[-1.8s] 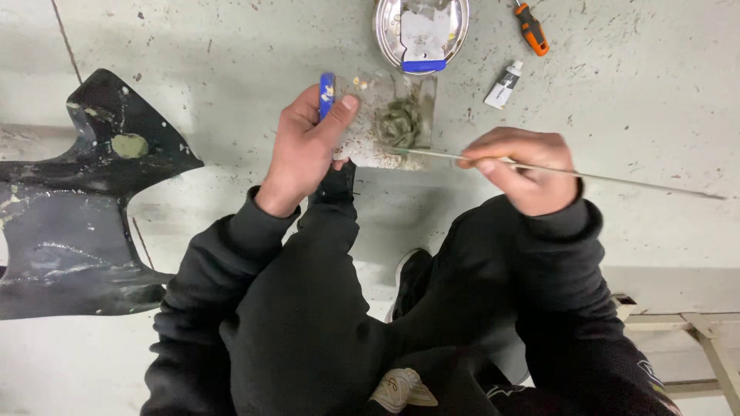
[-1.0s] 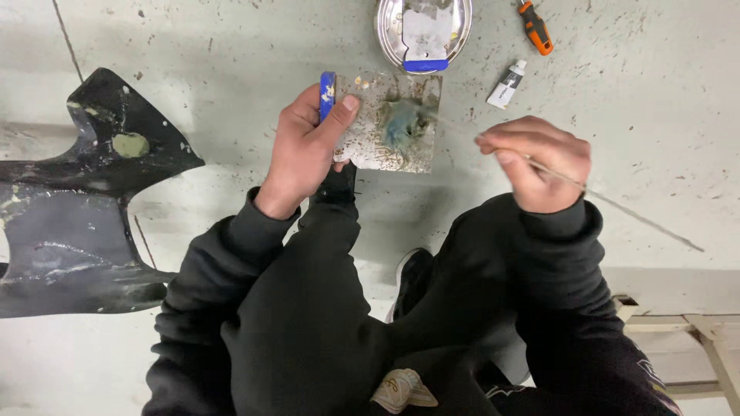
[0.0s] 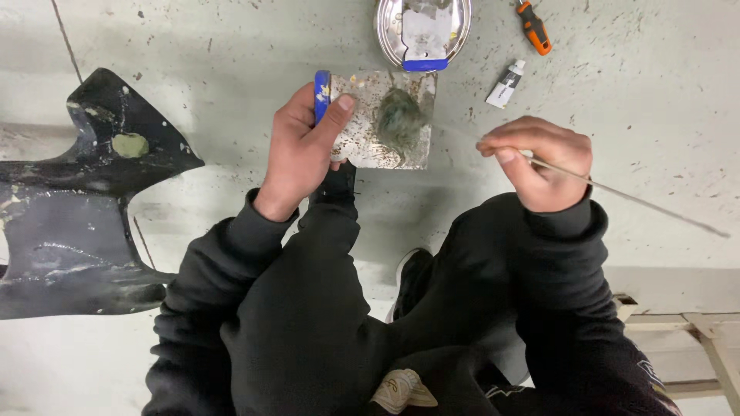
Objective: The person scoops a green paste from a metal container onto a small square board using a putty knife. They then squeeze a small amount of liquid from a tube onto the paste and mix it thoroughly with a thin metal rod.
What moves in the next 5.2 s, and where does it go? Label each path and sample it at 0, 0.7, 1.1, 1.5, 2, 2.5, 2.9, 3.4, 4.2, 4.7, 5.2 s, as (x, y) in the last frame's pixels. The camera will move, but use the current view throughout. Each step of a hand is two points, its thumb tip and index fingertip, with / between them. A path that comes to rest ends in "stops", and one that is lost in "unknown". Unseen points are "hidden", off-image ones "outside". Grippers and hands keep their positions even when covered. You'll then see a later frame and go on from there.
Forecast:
thin metal rod: (569, 173) (546, 171) (553, 180) (569, 123) (550, 133) (558, 138) (571, 155) (559, 161) (573, 188) (575, 190) (571, 171)
right hand: (497, 143)/(487, 143) (472, 150)/(457, 142) (466, 161)/(457, 159) (494, 124)/(487, 100) (489, 119)/(483, 140) (503, 125)/(490, 146) (541, 136)/(504, 144) (496, 150)/(474, 153) (501, 168)/(476, 177) (506, 167)/(481, 179) (531, 149)/(505, 154)

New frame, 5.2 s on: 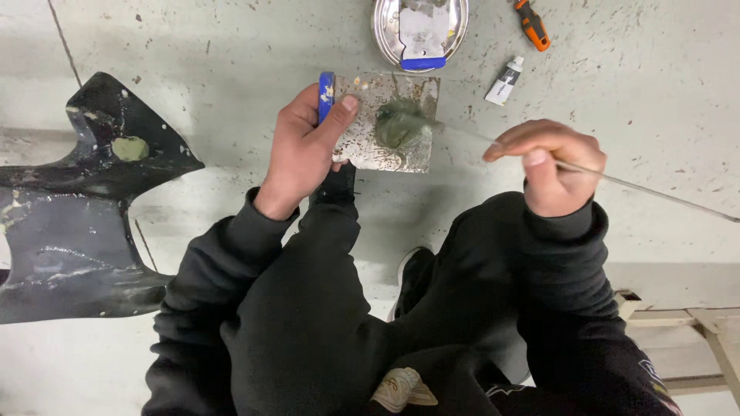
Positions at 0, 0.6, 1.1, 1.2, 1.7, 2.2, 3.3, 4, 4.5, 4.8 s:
thin metal rod: (571, 166) (568, 166) (563, 172) (570, 179) (576, 176) (575, 166) (572, 148) (559, 173) (551, 188) (547, 165)
right hand: (531, 145)/(505, 150) (501, 147)/(476, 153) (500, 144)/(481, 148) (504, 153)/(483, 159) (504, 139)/(481, 148) (503, 130)/(483, 141) (485, 145)/(484, 137) (511, 156)/(495, 155) (528, 179)/(512, 164) (484, 141)/(476, 152)

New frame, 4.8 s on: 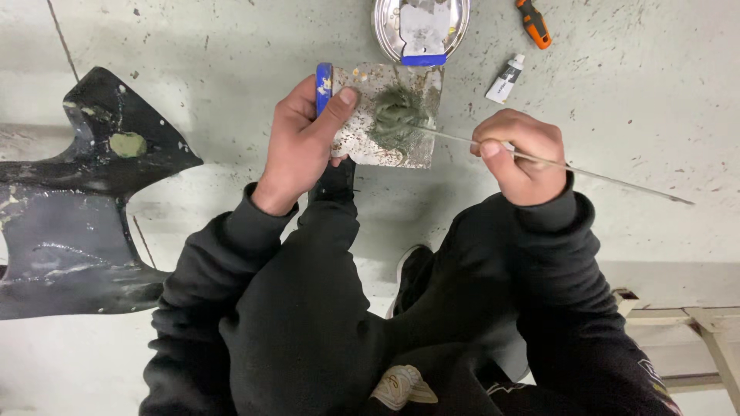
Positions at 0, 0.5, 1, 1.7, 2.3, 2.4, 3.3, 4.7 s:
thin metal rod: (548, 163) (547, 171) (579, 167) (558, 174) (550, 195) (555, 190) (542, 203) (563, 195)
left hand: (348, 92)/(347, 114) (355, 98)/(335, 125) (351, 95)/(350, 110) (352, 94)/(340, 118) (351, 90)/(342, 114) (345, 88)/(347, 102) stops
right hand: (485, 138)/(477, 149) (488, 141)/(480, 149) (519, 133)/(510, 148) (505, 147)/(495, 149) (485, 172)/(477, 168) (483, 167)/(476, 166) (485, 172)/(479, 164) (498, 160)/(497, 168)

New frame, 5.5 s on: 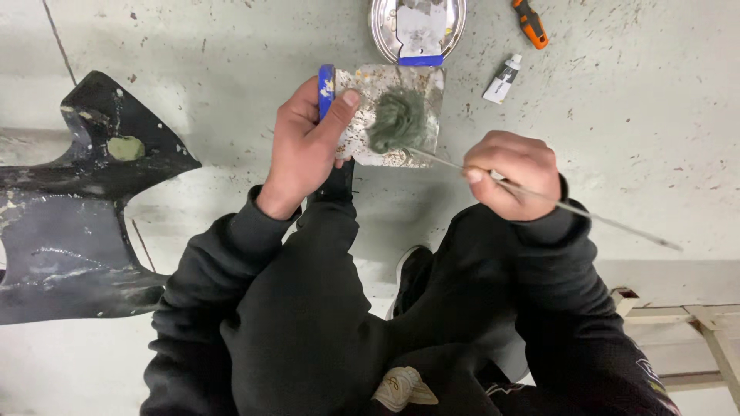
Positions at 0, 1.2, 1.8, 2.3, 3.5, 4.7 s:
thin metal rod: (541, 196) (532, 180) (546, 162) (536, 163) (554, 172) (547, 169)
right hand: (469, 167)/(468, 173) (481, 154)/(468, 157) (490, 136)/(487, 128) (500, 136)/(479, 158) (486, 154)/(486, 161) (486, 142)/(489, 146)

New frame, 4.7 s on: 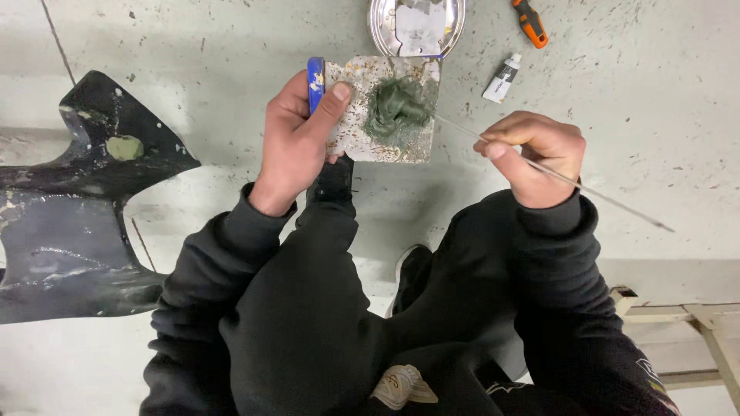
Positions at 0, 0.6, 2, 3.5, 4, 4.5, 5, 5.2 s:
square metal mixing board with blue handle: (373, 109) (375, 107) (376, 110) (380, 116) (381, 116) (388, 127) (386, 128) (380, 120)
thin metal rod: (546, 169) (541, 156) (543, 174) (557, 128) (573, 126) (554, 164) (571, 156) (571, 169)
left hand: (341, 88)/(347, 102) (345, 84)/(338, 108) (344, 87)/(340, 109) (351, 93)/(344, 116) (350, 91)/(343, 116) (361, 101)/(346, 125) (357, 102)/(339, 126) (350, 96)/(348, 114)
right hand: (485, 142)/(488, 146) (486, 143)/(485, 132) (489, 142)/(488, 138) (497, 130)/(496, 127) (525, 128)/(525, 93) (516, 145)/(494, 148) (533, 132)/(504, 134) (519, 146)/(492, 154)

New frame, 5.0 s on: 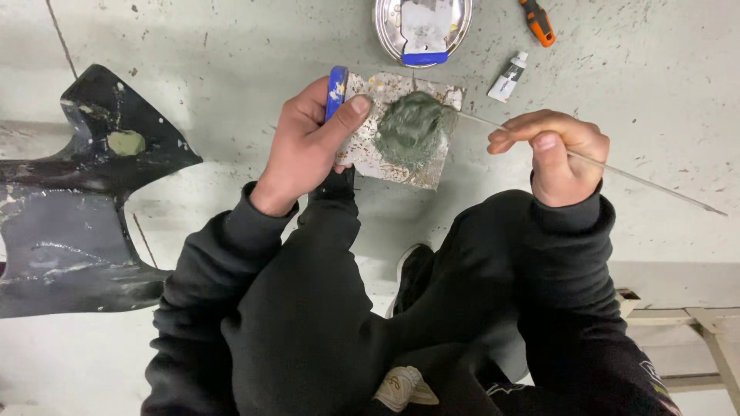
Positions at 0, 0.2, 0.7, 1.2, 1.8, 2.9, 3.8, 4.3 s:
square metal mixing board with blue handle: (391, 126) (384, 118) (375, 101) (379, 106) (381, 115) (390, 125) (382, 115) (390, 127)
thin metal rod: (578, 157) (578, 171) (585, 175) (555, 167) (575, 176) (584, 174) (573, 173) (566, 182)
left hand: (362, 100)/(343, 124) (355, 93)/(352, 111) (342, 77)/(343, 100) (350, 81)/(342, 108) (352, 89)/(347, 113) (363, 95)/(353, 119) (350, 87)/(361, 98) (364, 100)/(356, 120)
right hand: (540, 132)/(511, 134) (526, 147)/(498, 154) (530, 155)/(508, 141) (491, 154)/(473, 152) (511, 161)/(489, 159) (526, 159)/(500, 157) (500, 175)/(487, 153) (505, 161)/(485, 185)

